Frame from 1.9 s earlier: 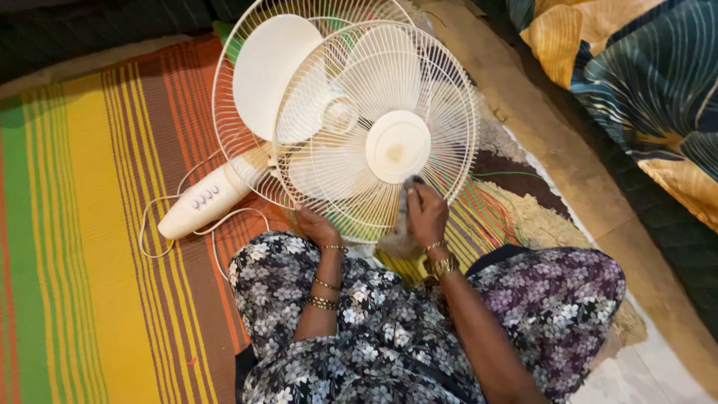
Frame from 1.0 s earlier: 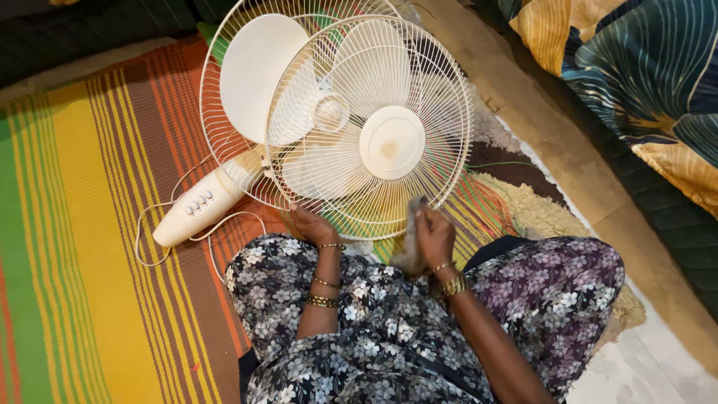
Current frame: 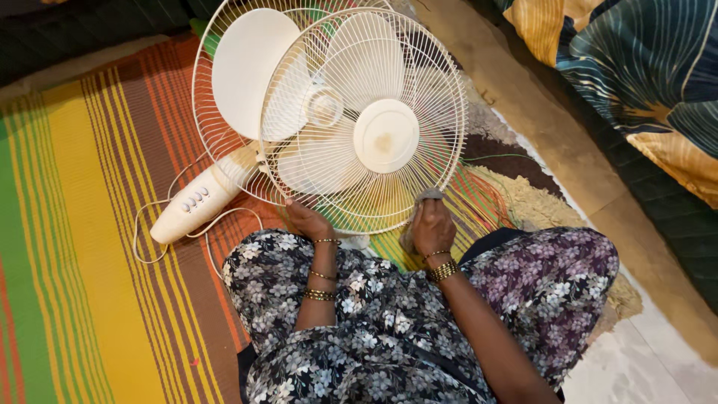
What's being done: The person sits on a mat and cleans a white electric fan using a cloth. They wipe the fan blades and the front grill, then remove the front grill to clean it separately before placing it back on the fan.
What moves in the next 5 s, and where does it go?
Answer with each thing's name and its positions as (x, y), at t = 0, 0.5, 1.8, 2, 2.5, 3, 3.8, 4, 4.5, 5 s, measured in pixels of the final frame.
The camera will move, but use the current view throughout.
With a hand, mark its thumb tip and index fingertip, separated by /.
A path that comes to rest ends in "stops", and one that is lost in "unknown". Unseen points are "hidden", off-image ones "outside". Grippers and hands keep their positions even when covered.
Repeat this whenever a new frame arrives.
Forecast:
grey cleaning cloth: (416, 222) (416, 237) (409, 246) (408, 247) (408, 245) (405, 243) (402, 251) (400, 250) (402, 243) (400, 250)
right hand: (420, 205)/(427, 201) (424, 214)/(428, 216) (412, 225)/(416, 225) (414, 223)/(418, 219) (413, 222)/(416, 219) (411, 221)/(412, 214) (405, 229)/(405, 230) (396, 232)/(402, 229) (402, 223)/(409, 218) (399, 233)/(403, 232)

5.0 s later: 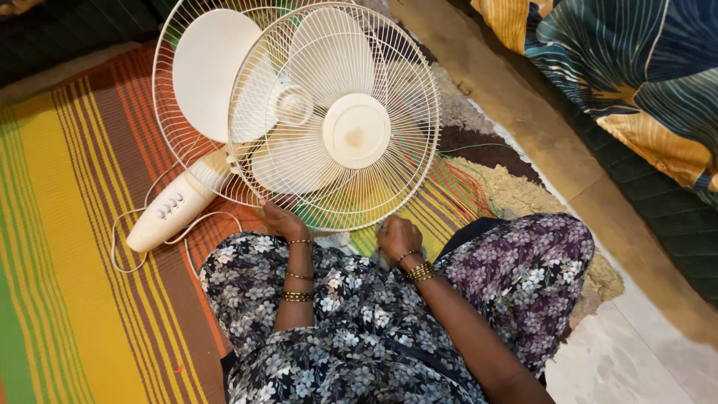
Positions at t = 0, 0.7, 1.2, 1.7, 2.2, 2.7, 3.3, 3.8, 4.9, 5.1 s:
grey cleaning cloth: (383, 247) (376, 233) (378, 244) (374, 235) (381, 241) (391, 235) (394, 229) (396, 222) stops
right hand: (381, 230)/(385, 228) (372, 228)/(377, 224) (371, 240)/(373, 236) (366, 230)/(370, 226) (375, 227)/(378, 223) (399, 207)/(416, 193) (412, 201)/(416, 194) (416, 188)/(422, 184) (425, 186)/(431, 179) (427, 180)/(426, 175)

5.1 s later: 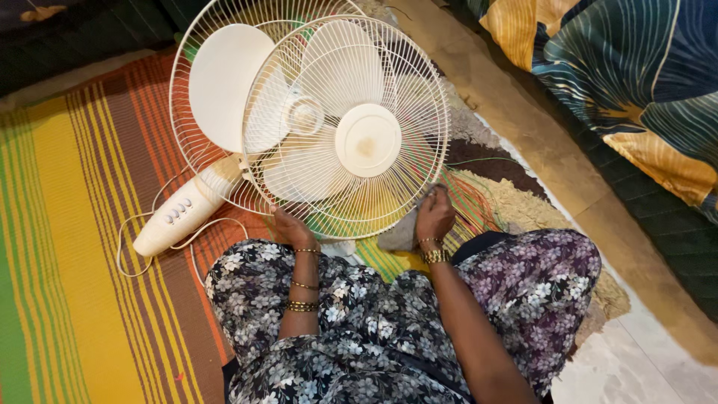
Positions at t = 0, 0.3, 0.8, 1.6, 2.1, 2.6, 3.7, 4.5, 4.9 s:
white wire front fan grill: (348, 128) (349, 128) (348, 129) (347, 130) (347, 135) (353, 146) (348, 146) (376, 134) (401, 122)
grey cleaning cloth: (403, 229) (406, 229) (408, 229) (411, 227) (405, 235) (395, 258) (415, 242) stops
left hand: (270, 209)/(279, 207) (272, 209)/(289, 218) (273, 208)/(288, 219) (272, 208)/(287, 211) (263, 206)/(276, 203) (260, 185)/(259, 179) (261, 210)/(271, 206) (309, 197)/(325, 198) (321, 197)/(333, 205)
right hand: (434, 192)/(433, 187) (434, 195)/(437, 186) (437, 198)/(440, 190) (437, 195)/(438, 188) (428, 210)/(429, 219) (406, 234)/(408, 230) (430, 210)/(435, 211) (434, 214)/(435, 206) (440, 208)/(436, 212)

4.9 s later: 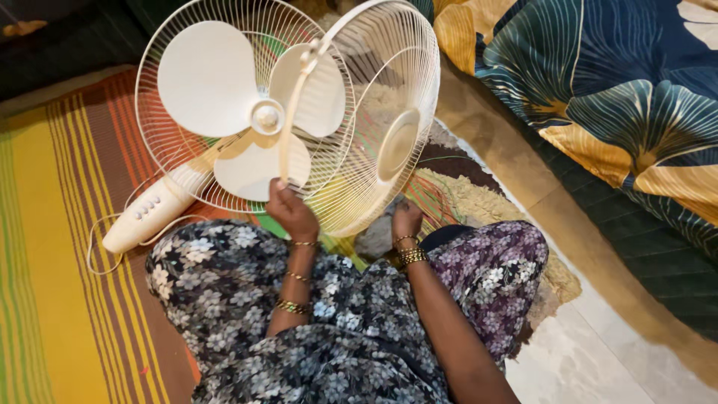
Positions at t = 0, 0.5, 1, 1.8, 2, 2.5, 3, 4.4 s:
white wire front fan grill: (361, 118) (354, 117) (326, 107) (316, 114) (312, 115) (312, 109) stops
grey cleaning cloth: (379, 232) (373, 238) (388, 188) (394, 199) (394, 198) (363, 208) (349, 220) (360, 188)
left hand: (279, 182)/(293, 192) (248, 167)/(267, 178) (229, 161)/(248, 167) (223, 169)/(244, 175) (222, 174)/(240, 172) (344, 205)/(324, 182) (317, 192)/(319, 199) (294, 206)/(283, 200)
right hand: (403, 201)/(399, 206) (394, 208)/(393, 214) (408, 162)/(412, 152) (414, 176)/(418, 172) (420, 182)/(423, 174) (381, 199)/(381, 179) (367, 205)/(376, 185) (355, 199)/(352, 177)

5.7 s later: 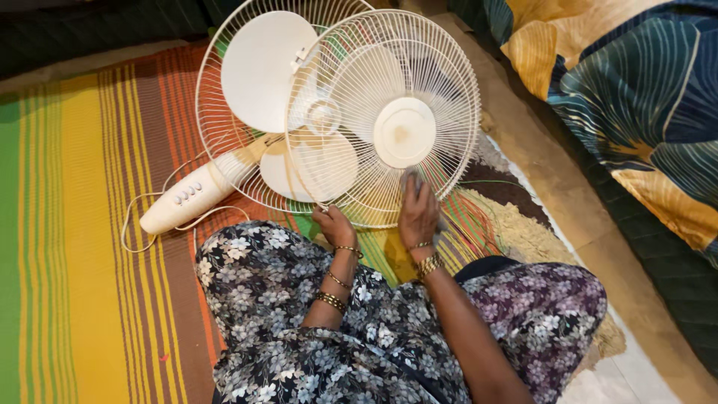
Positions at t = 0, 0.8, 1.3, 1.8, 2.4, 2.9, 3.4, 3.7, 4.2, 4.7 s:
grey cleaning cloth: (416, 191) (408, 191) (404, 198) (404, 150) (407, 139) (412, 177) (431, 124) (425, 168) (444, 143) (420, 186)
right hand: (412, 193)/(413, 171) (399, 194)/(400, 165) (395, 203)/(391, 178) (392, 156)/(388, 127) (399, 138)/(398, 114) (401, 178)/(399, 152) (422, 124)/(426, 99) (415, 174)/(421, 145) (431, 135)/(436, 118) (415, 190)/(413, 161)

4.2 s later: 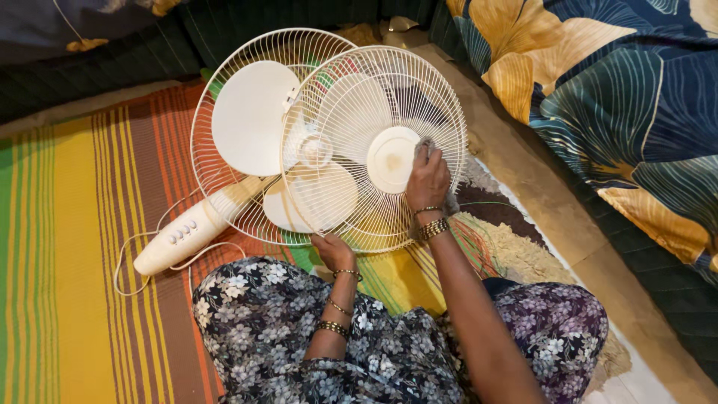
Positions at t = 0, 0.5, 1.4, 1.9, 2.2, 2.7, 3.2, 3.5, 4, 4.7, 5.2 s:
grey cleaning cloth: (434, 168) (414, 211) (397, 200) (398, 210) (397, 206) (391, 185) (391, 169) (396, 168) (399, 165) (404, 163) (413, 161)
right hand: (422, 161)/(426, 145) (409, 215)/(405, 187) (380, 202)/(374, 181) (379, 208)/(374, 190) (378, 200)/(374, 184) (370, 181)/(367, 163) (374, 162)/(374, 153) (372, 156)/(378, 145) (376, 146)/(381, 144) (385, 144)/(389, 141) (398, 141)/(406, 130)

